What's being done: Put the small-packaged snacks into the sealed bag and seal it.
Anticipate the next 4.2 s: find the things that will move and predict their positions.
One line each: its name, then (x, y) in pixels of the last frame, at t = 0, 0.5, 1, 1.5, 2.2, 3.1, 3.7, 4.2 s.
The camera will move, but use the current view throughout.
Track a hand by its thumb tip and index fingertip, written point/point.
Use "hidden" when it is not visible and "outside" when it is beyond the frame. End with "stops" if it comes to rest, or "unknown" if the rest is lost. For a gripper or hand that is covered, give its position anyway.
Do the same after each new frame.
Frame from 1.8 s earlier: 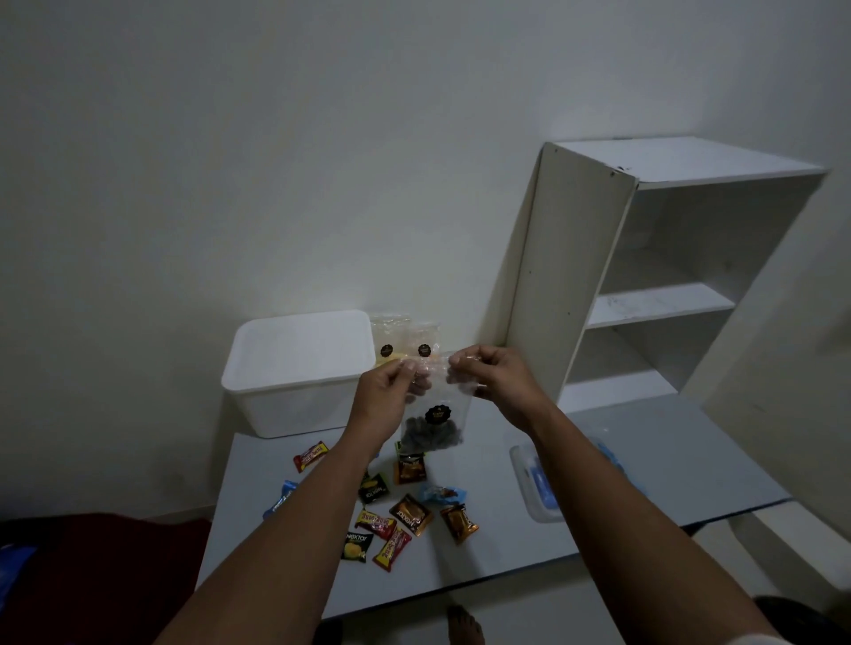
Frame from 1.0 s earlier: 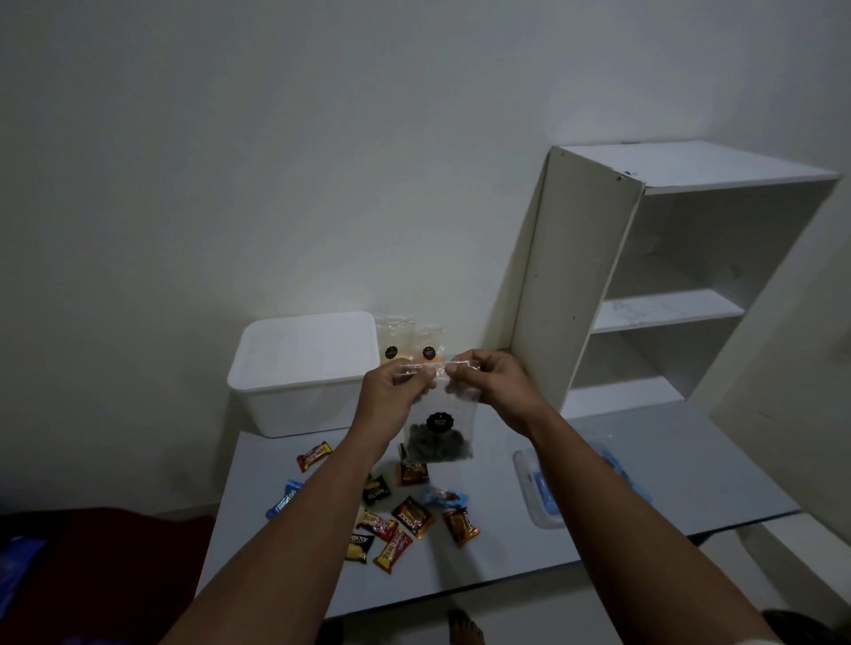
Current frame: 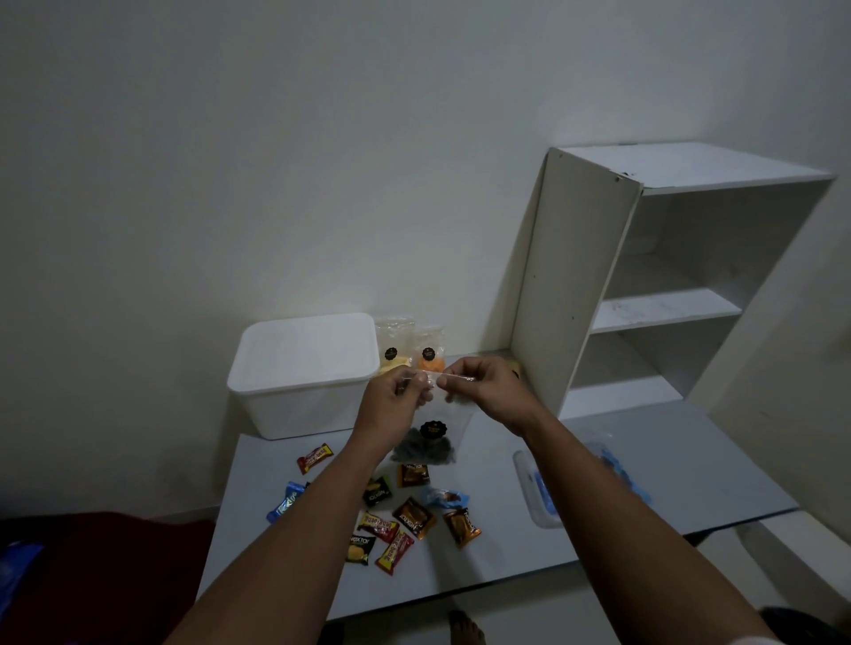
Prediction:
clear zip bag of dark snacks: (431, 426) (425, 423) (437, 415) (435, 422) (456, 421) (494, 375) (506, 339) (508, 334)
left hand: (419, 373)/(430, 383) (410, 362)/(423, 375) (408, 364)/(422, 375) (427, 372)/(433, 377) (423, 369)/(416, 391) (490, 340)/(499, 353) (497, 312)/(501, 325) (493, 302)/(494, 318)
right hand: (441, 379)/(444, 388) (451, 375)/(451, 381) (461, 366)/(459, 373) (446, 376)/(450, 383) (461, 376)/(462, 385) (498, 343)/(502, 349) (508, 315)/(509, 321) (505, 311)/(505, 315)

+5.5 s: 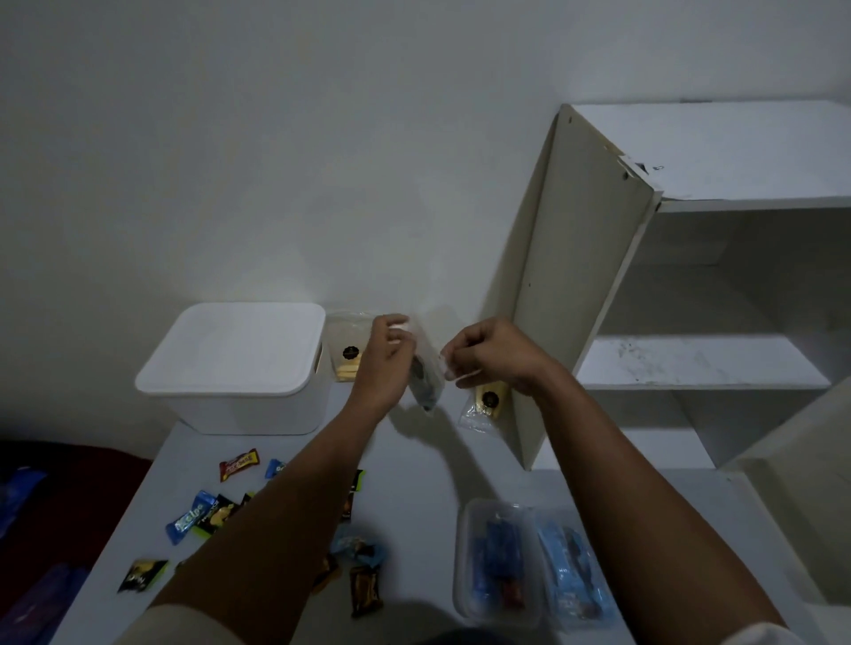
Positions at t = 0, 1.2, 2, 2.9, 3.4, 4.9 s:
clear zip bag of dark snacks: (424, 368) (436, 352) (426, 348) stops
clear zip bag of yellow sticks: (488, 403) (488, 403) (487, 404) (426, 424) (371, 457) (280, 528)
left hand: (410, 339)/(413, 323) (444, 378)/(427, 364) (437, 399)/(422, 387) (433, 427)/(431, 437) (367, 417)/(371, 442) (267, 466)/(278, 480)
right hand: (456, 366)/(448, 364) (451, 365)/(446, 371) (466, 414)/(490, 403) (429, 402)/(436, 420) (372, 431)/(374, 430) (291, 469)/(290, 484)

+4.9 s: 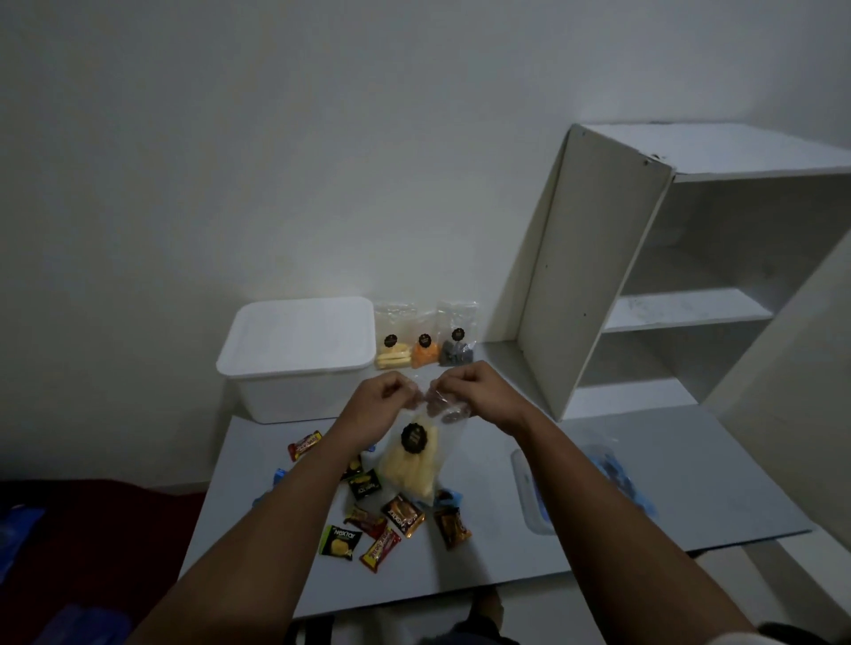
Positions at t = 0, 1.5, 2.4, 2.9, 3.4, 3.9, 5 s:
clear zip bag of yellow sticks: (416, 443) (438, 407) (424, 398) (434, 404) (436, 403) (425, 402) (417, 395)
left hand: (410, 388)/(418, 399) (415, 358)/(431, 374) (394, 351)/(409, 364) (405, 362)/(412, 375) (414, 360)/(425, 368) (408, 356)/(418, 366) (397, 342)/(413, 357)
right hand: (434, 384)/(430, 399) (445, 363)/(448, 372) (448, 352)/(448, 360) (440, 358)/(438, 364) (436, 359)/(435, 368) (426, 358)/(426, 365) (449, 343)/(433, 354)

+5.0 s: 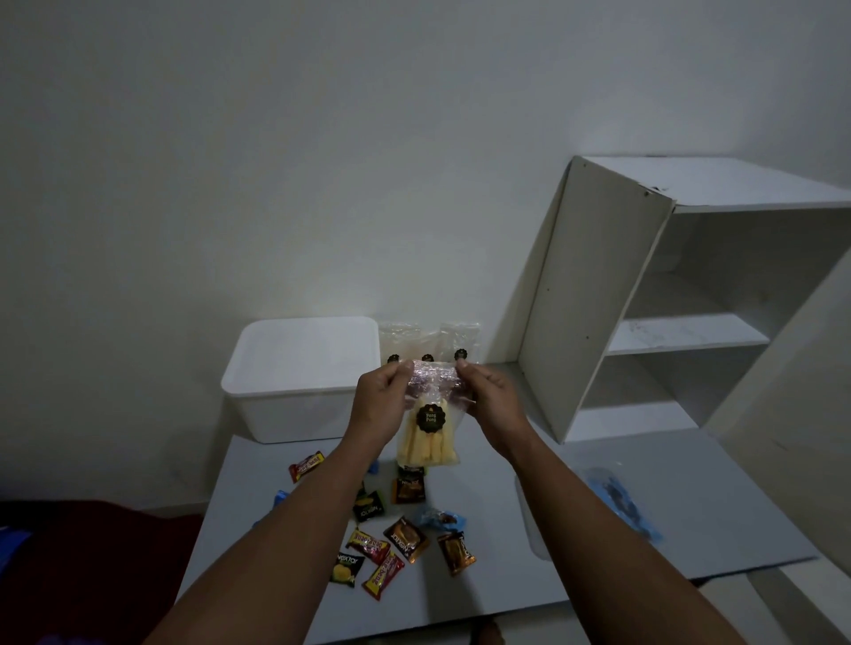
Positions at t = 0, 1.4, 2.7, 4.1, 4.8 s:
clear zip bag of yellow sticks: (429, 416) (421, 420) (436, 395) (462, 426) (492, 374)
left hand: (408, 362)/(423, 377) (415, 376)/(418, 400) (430, 371)/(428, 385) (458, 385)/(464, 397) (497, 382)/(491, 379)
right hand: (459, 364)/(443, 374) (430, 384)/(430, 393) (440, 380)/(440, 378) (495, 377)/(485, 382) (504, 368)/(499, 370)

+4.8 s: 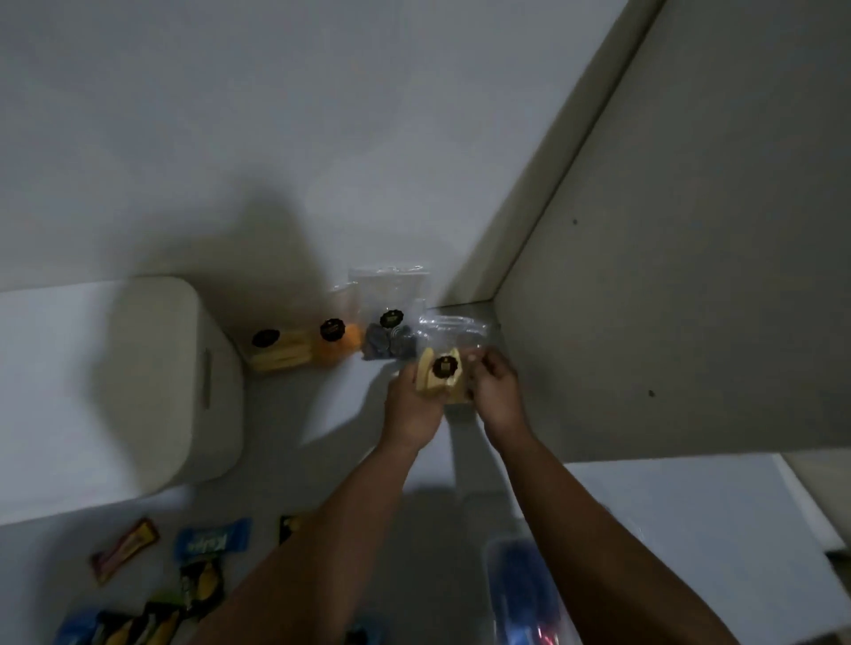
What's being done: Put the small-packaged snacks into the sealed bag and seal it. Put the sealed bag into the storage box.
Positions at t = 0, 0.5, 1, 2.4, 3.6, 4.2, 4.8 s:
clear zip bag of yellow sticks: (447, 362) (451, 315) stops
white storage box lid: (77, 396) (77, 396) (77, 396) (145, 377) (409, 437) stops
left hand: (453, 393)/(443, 375) (452, 354)/(434, 343) (235, 392)/(245, 371) outside (330, 465)/(306, 436) (305, 387)/(246, 363) (288, 345)/(239, 324)
right hand: (467, 360)/(458, 363) (482, 330)/(486, 311) (367, 397)/(362, 387) (311, 410)/(324, 406) (496, 459)/(505, 440) (369, 385)/(370, 366) (311, 329)/(356, 320)

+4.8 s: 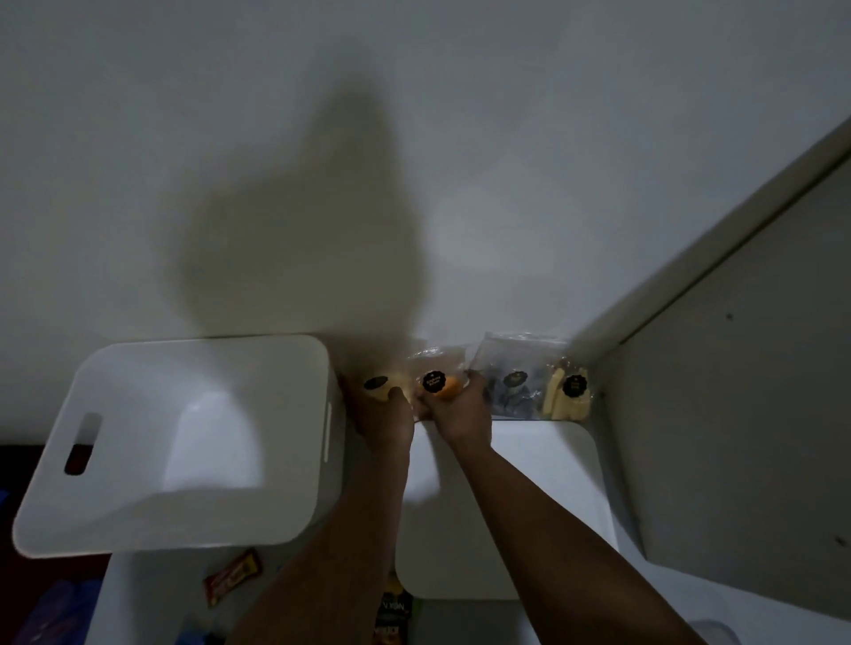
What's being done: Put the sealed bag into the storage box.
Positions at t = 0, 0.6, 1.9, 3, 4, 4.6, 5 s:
clear zip bag of dark snacks: (512, 379) (512, 379) (512, 379) (512, 379) (503, 383) (196, 394) (189, 432)
clear zip bag of yellow sticks: (572, 386) (572, 386) (572, 386) (572, 386) (571, 381) (307, 374) (242, 421)
clear zip bag of pale yellow wafers: (380, 380) (399, 372) (184, 413) (195, 403) stops
clear zip bag of orange snacks: (436, 380) (437, 397) (242, 415) (249, 440) stops
left hand: (393, 398)/(350, 372) (386, 391)/(388, 382) (172, 433)/(179, 440) (449, 421)/(435, 397) (482, 373)/(487, 379) (160, 393)/(173, 380) (151, 421)/(178, 419)
right hand: (417, 387)/(457, 378) (462, 399)/(457, 415) (265, 408)/(261, 403) (529, 434)/(530, 420) (598, 387)/(594, 394) (340, 366)/(335, 376) (270, 422)/(279, 414)

